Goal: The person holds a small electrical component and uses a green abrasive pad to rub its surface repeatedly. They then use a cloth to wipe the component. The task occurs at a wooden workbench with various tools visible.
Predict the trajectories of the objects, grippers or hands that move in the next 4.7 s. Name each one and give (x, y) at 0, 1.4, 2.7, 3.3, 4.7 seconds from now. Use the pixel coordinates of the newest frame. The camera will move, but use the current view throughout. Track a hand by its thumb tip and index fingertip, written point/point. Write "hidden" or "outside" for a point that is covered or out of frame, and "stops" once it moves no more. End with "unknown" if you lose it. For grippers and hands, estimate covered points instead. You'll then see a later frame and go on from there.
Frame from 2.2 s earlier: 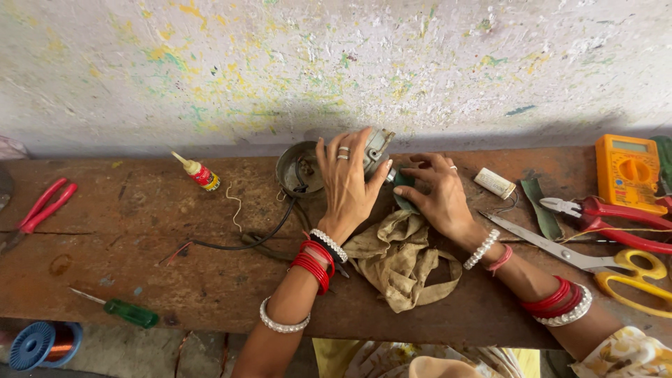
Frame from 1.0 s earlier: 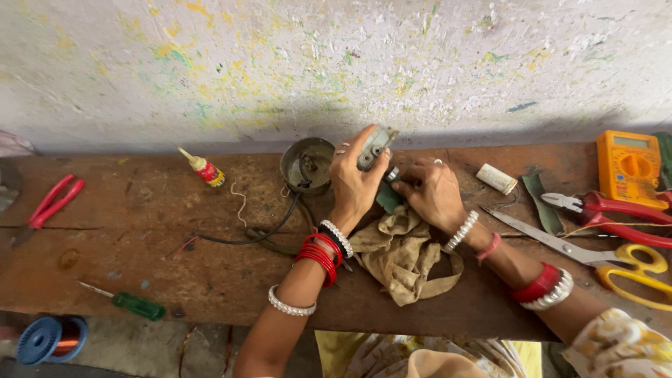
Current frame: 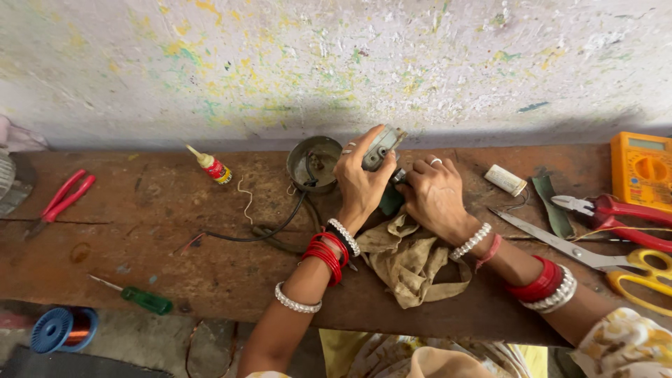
green abrasive sandpaper piece: (392, 198) (408, 216) (403, 202) (404, 200) (403, 195)
right hand: (400, 188)/(409, 181) (417, 205)/(429, 203) (404, 195)/(411, 178) (404, 197)/(415, 180) (406, 190)/(417, 169)

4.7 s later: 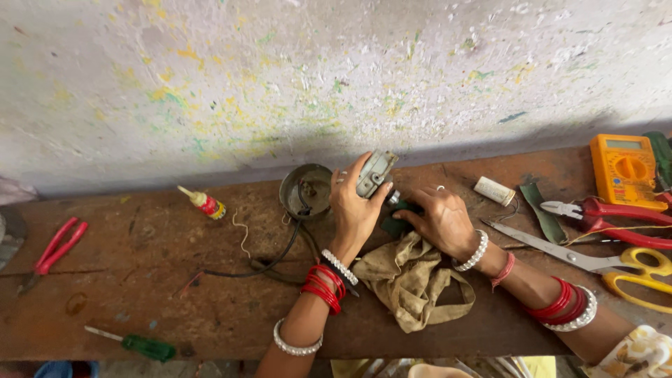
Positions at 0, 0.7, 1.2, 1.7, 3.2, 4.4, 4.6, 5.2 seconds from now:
right hand: (399, 214)/(407, 192) (400, 213)/(402, 198) (397, 208)/(399, 202) (397, 205)/(396, 203) (401, 208)/(400, 204) (403, 214)/(409, 208) stops

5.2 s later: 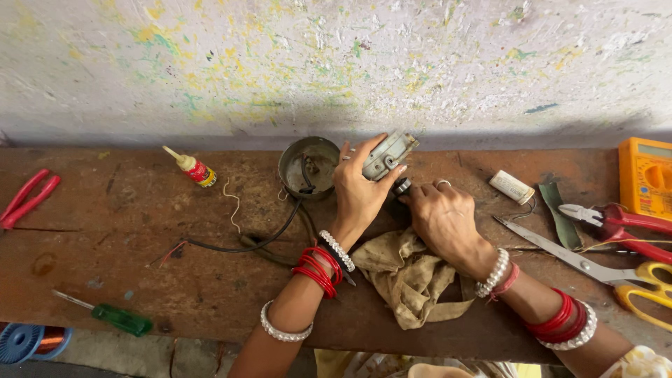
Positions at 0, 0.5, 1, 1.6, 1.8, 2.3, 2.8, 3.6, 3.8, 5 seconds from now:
right hand: (409, 200)/(420, 196) (416, 204)/(425, 201) (418, 204)/(424, 202) (414, 198)/(423, 199) (413, 202)/(426, 202) (410, 208)/(420, 195) (411, 215)/(426, 195) (411, 198)/(414, 190) (416, 207)/(427, 207) (401, 224)/(416, 194)

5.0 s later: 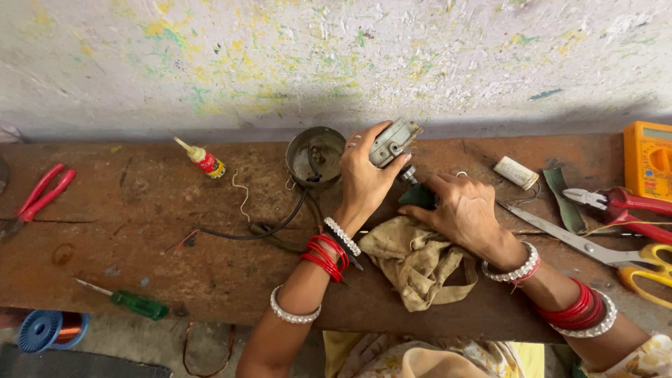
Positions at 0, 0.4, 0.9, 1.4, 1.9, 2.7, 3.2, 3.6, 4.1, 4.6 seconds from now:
right hand: (406, 211)/(422, 181) (412, 200)/(424, 184) (413, 200)/(427, 180) (418, 196)/(420, 178) (417, 195)/(422, 190) (415, 193)/(422, 184) stops

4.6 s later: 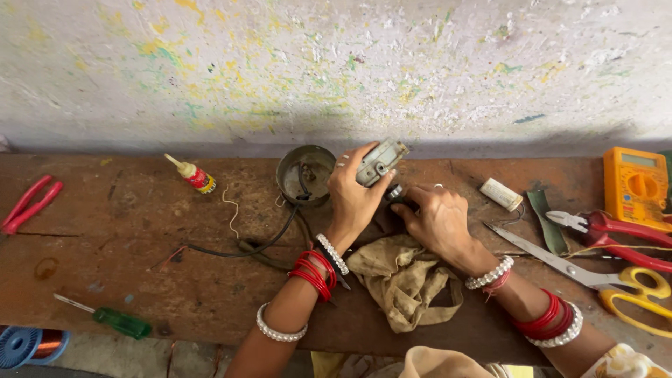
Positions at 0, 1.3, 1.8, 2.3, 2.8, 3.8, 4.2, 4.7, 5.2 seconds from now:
grey metal motor with shaft: (380, 163) (379, 164) (377, 162) (391, 173) stops
green abrasive sandpaper piece: (395, 211) (410, 198) (432, 179) (460, 191) (457, 191) (429, 178) (420, 171) (420, 176) (447, 204)
left hand: (389, 171)/(375, 145) (388, 172)/(376, 143) (386, 172)/(373, 143) (396, 187)/(383, 151) (397, 187)/(389, 147) stops
right hand: (399, 209)/(403, 198) (427, 193)/(418, 181) (449, 172)/(449, 169) (460, 162)/(463, 166) (453, 164)/(439, 174) (418, 171)/(418, 166) (425, 164)/(421, 161) (418, 179)/(409, 166) (449, 206)/(446, 189)

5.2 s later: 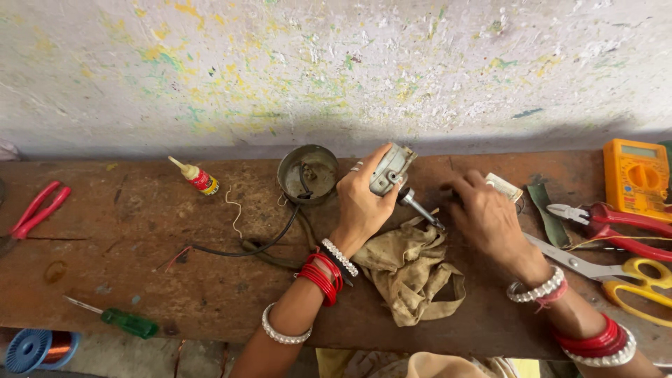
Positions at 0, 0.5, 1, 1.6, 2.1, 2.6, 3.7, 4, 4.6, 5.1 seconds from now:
green abrasive sandpaper piece: (448, 200) (461, 220) stops
yellow-handled scissors: (600, 271) (600, 271) (602, 269) (546, 227) (510, 197) (511, 205) (515, 206) (517, 201) (515, 204) (536, 206)
left hand: (398, 178)/(388, 144) (397, 180)/(388, 144) (397, 179)/(389, 144) (401, 180)/(388, 143) (401, 180)/(385, 146) (401, 181)/(384, 143) (397, 184)/(385, 146) (396, 186)/(386, 146) (397, 185)/(388, 148) (400, 192)/(395, 148)
right hand: (451, 201)/(447, 185) (500, 228)/(507, 220) (510, 224)/(513, 216) (454, 185)/(452, 179) (421, 167)/(419, 160) (418, 168)/(415, 165) (418, 167)/(417, 168) (415, 171)/(415, 170) (416, 172)/(415, 172) (441, 164)/(440, 162)

